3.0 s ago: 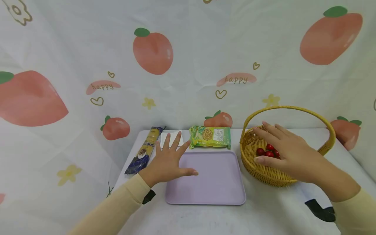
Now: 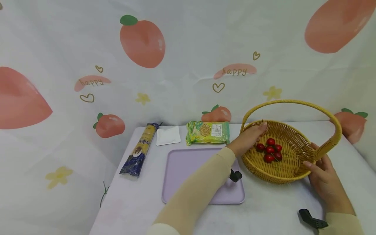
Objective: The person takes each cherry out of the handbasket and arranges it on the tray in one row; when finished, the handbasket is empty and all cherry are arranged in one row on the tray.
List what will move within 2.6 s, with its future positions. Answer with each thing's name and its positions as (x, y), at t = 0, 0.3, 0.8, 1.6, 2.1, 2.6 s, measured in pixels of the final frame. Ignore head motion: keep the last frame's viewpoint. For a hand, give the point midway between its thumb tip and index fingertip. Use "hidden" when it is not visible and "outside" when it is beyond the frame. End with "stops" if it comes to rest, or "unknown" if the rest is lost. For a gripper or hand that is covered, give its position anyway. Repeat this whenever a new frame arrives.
red cherry: (260, 148) (260, 148) hidden hidden (266, 141) (245, 151)
left hand: (268, 127) (269, 127) (265, 143) (275, 138) (272, 143) (247, 152)

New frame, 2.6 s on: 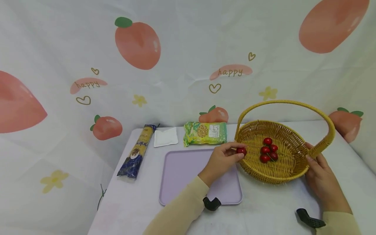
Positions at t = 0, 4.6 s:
red cherry: (241, 151) (235, 173)
left hand: (244, 152) (252, 143)

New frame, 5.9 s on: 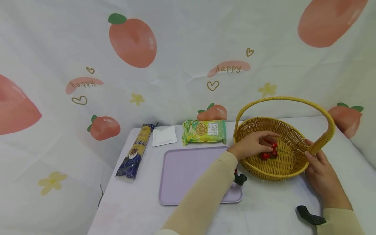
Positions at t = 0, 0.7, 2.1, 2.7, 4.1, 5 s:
red cherry: (265, 156) (267, 157) (275, 152) (274, 149) (225, 161) (222, 167)
left hand: (277, 144) (272, 157) (278, 154) (277, 150) (228, 163) (224, 169)

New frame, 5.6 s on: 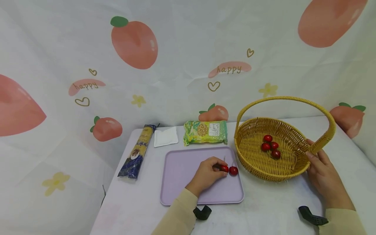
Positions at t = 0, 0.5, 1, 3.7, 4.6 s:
left hand: (226, 171) (227, 171) (226, 169) (256, 136) (267, 123)

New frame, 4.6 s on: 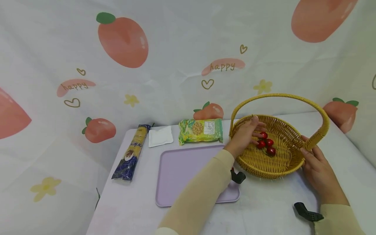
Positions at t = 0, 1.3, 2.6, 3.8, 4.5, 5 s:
red cherry: (261, 144) (262, 150) hidden (263, 137) (254, 151) (239, 156)
left hand: (262, 121) (263, 151) (268, 148) (269, 138) (259, 152) (243, 158)

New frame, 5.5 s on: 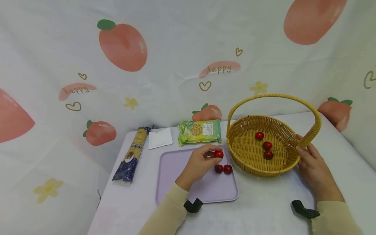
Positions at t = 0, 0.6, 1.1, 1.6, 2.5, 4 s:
red cherry: (219, 154) (204, 157) (206, 163) (209, 167) stops
left hand: (221, 156) (205, 159) (207, 165) (211, 168) stops

